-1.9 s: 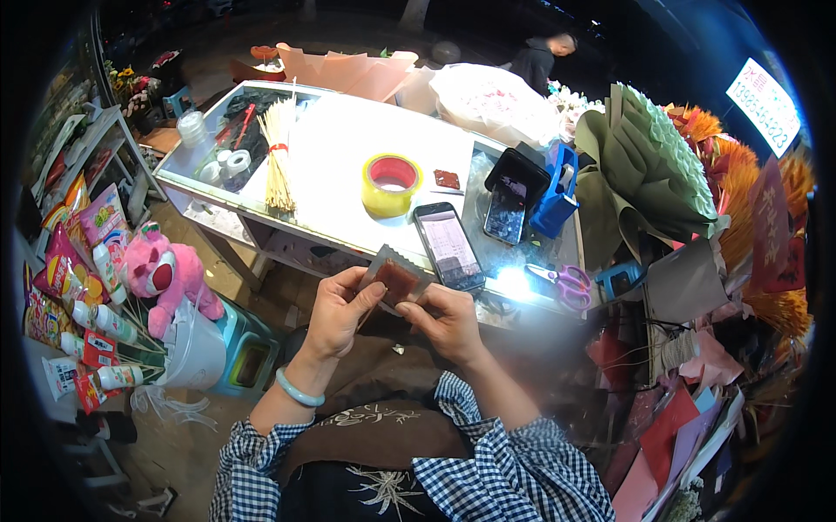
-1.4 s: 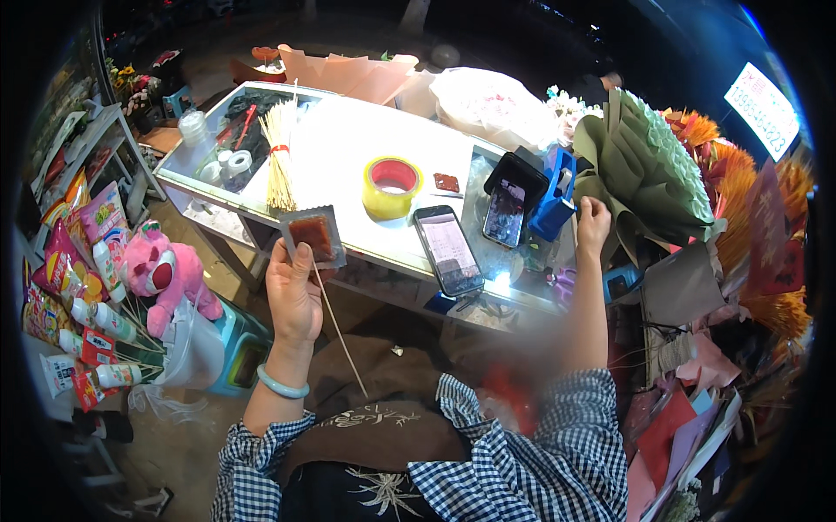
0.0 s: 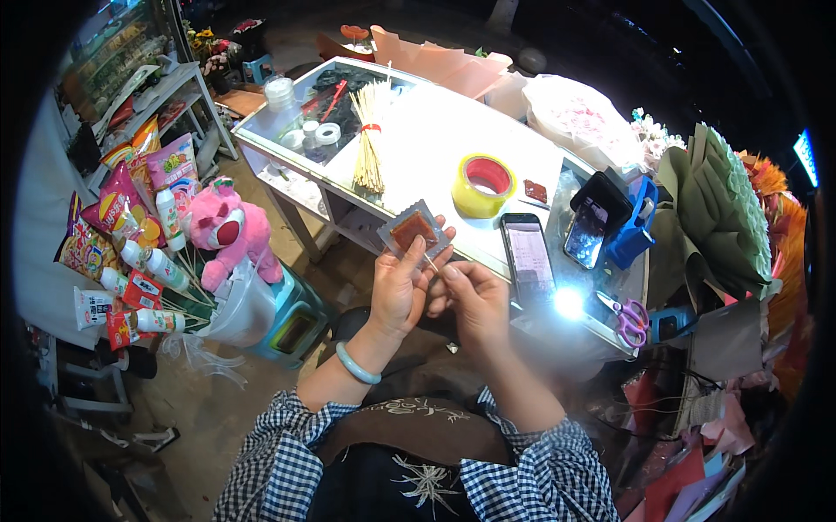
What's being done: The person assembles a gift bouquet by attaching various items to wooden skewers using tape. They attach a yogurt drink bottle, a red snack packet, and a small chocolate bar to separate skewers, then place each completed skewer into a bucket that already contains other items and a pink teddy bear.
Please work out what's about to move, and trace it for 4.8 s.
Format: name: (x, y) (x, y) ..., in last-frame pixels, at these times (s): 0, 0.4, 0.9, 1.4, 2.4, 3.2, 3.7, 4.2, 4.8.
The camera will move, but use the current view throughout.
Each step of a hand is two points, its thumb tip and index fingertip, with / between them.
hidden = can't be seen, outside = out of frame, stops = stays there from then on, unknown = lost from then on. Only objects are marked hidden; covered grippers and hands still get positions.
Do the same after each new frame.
red snack packet: (414, 232) (425, 243) (418, 243) (431, 241) (415, 251) (390, 155) (343, 228) (312, 245) (388, 163)
wooden skewer: (434, 266) (442, 297) (451, 334) (460, 367) (482, 364) (438, 259) (406, 276) (390, 277) (474, 266)
left hand: (419, 237)/(429, 217) (433, 254)/(436, 224) (421, 249)/(437, 234) (432, 255)/(449, 246) (438, 268)/(437, 263) (416, 261)/(408, 233) (448, 323)/(468, 310) (459, 319)/(470, 307) (395, 267)/(390, 228)
right hand: (455, 267)/(443, 271) (441, 255)/(431, 275) (429, 285)/(438, 267) (440, 284)/(443, 284) (446, 287)/(450, 279) (460, 315)/(451, 309) (470, 328)/(466, 325) (477, 327)/(475, 318) (515, 319)/(517, 310)

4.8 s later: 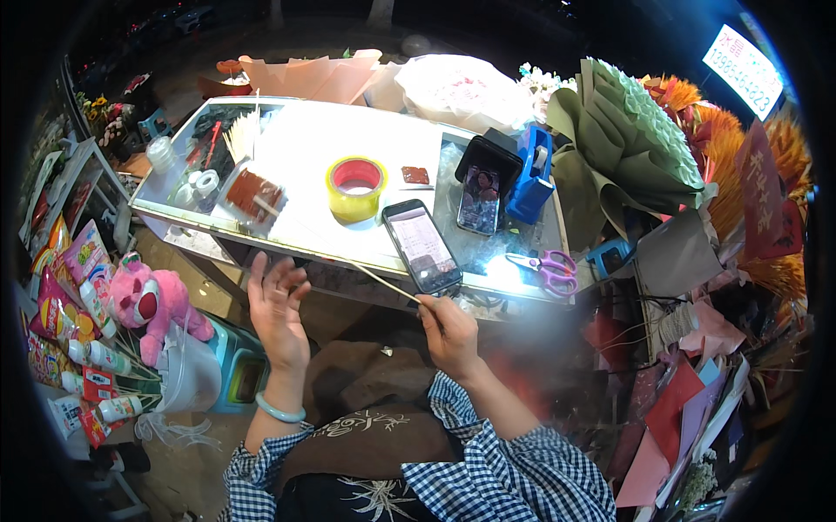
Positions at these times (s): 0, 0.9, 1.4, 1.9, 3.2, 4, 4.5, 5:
red snack packet: (252, 197) (291, 283) (334, 284) (358, 288) (356, 298) (390, 264) (334, 269) (247, 283)
wooden skewer: (363, 270) (371, 336) (393, 336) (394, 339) (391, 346) (418, 346) (380, 328) (320, 329)
left hand: (279, 296)/(272, 259) (292, 288)/(294, 267) (317, 284)/(331, 265) (343, 288)/(355, 266) (354, 300)/(360, 284) (403, 332)/(390, 293) (333, 306)/(330, 271) (263, 301)/(261, 285)
right hand: (422, 310)/(420, 300) (544, 175)/(539, 177) (545, 198)/(544, 205) (401, 304)/(401, 299) (385, 312)/(390, 311) (406, 298)/(411, 297) (364, 281)/(360, 286) (268, 192)/(277, 201)

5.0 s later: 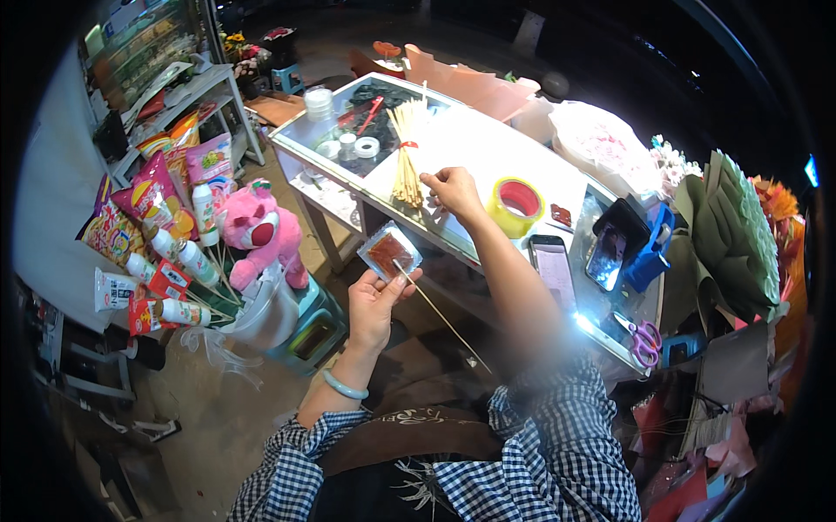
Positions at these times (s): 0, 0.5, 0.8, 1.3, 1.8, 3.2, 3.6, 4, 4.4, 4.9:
red snack packet: (391, 253) (386, 259) (392, 264) (395, 266) (446, 271) (461, 266) (468, 268) (471, 271) (474, 273) (438, 226)
wooden skewer: (444, 320) (446, 315) (453, 336) (454, 341) (473, 355) (484, 324) (489, 326) (491, 329) (495, 339) (464, 324)
wooden skewer: hidden hidden (424, 144) (439, 154) (485, 340) (490, 315) (492, 316) (493, 314) (495, 316) (469, 323)
left hand: (401, 276)/(402, 261) (397, 276)/(400, 261) (398, 274)/(402, 268) (398, 274)/(403, 268) (447, 281)/(458, 265) (456, 273)/(469, 263) (465, 277)/(478, 267) (474, 284)/(482, 274) (481, 287)/(486, 280) (438, 242)/(444, 232)
right hand: (427, 180)/(432, 191) (414, 181)/(419, 192) (420, 190)/(425, 202) (443, 188)/(443, 190) (527, 385)/(521, 373) (508, 353)/(502, 322) (504, 349)/(502, 319) (505, 346)/(502, 318) (507, 349)/(504, 318) (490, 381)/(469, 369)

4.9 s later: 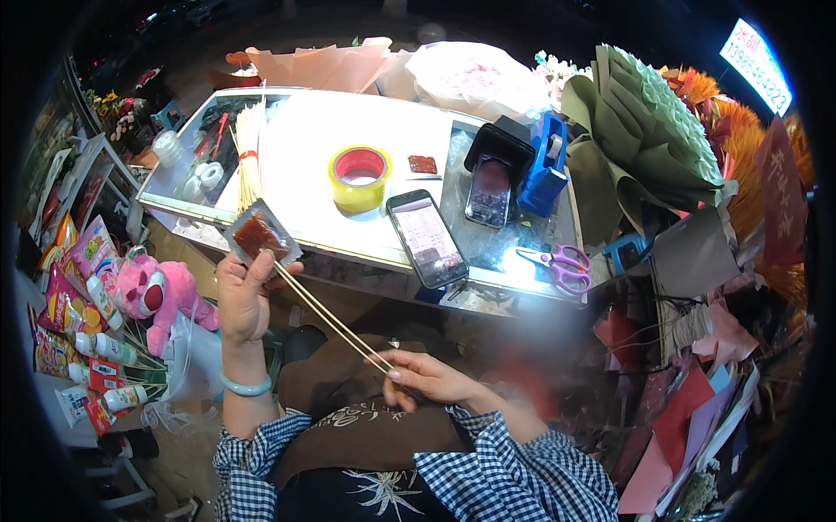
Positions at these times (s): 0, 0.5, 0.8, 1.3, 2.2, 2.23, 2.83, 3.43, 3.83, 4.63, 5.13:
red snack packet: (263, 238) (271, 203) (267, 221) (251, 224) (310, 292) (312, 290) (302, 308) (296, 309) (309, 298) (239, 313) (208, 295)
wooden skewer: (332, 324) (363, 273) (360, 290) (352, 291) (401, 327) (402, 327) (386, 348) (370, 350) (369, 339) (306, 345) (236, 345)
wooden skewer: (337, 321) (365, 272) (363, 288) (355, 290) (402, 324) (403, 324) (387, 344) (371, 349) (370, 338) (307, 344) (238, 344)
purple-handled scissors: (562, 265) (562, 265) (562, 265) (556, 267) (473, 379) (474, 381) (459, 389) (525, 308) (563, 252) (559, 269) (559, 269)
left hand: (266, 254)/(274, 239) (374, 296)/(376, 272) (376, 297)/(384, 300) (365, 292)/(370, 295) (432, 334)/(435, 332) (433, 336)/(436, 333) (410, 353)/(414, 352) (393, 359)/(398, 357) (396, 356)/(398, 355) (296, 350)/(303, 344) (256, 359)/(260, 350)
right hand: (392, 370)/(369, 362) (426, 323)/(423, 313) (455, 330)/(454, 314) (578, 289)/(572, 251) (455, 384)/(453, 367) (454, 387)/(455, 371) (446, 392)/(435, 382) (542, 337)/(554, 302) (573, 251)/(577, 232) (355, 368)/(347, 363) (216, 307)/(208, 275)

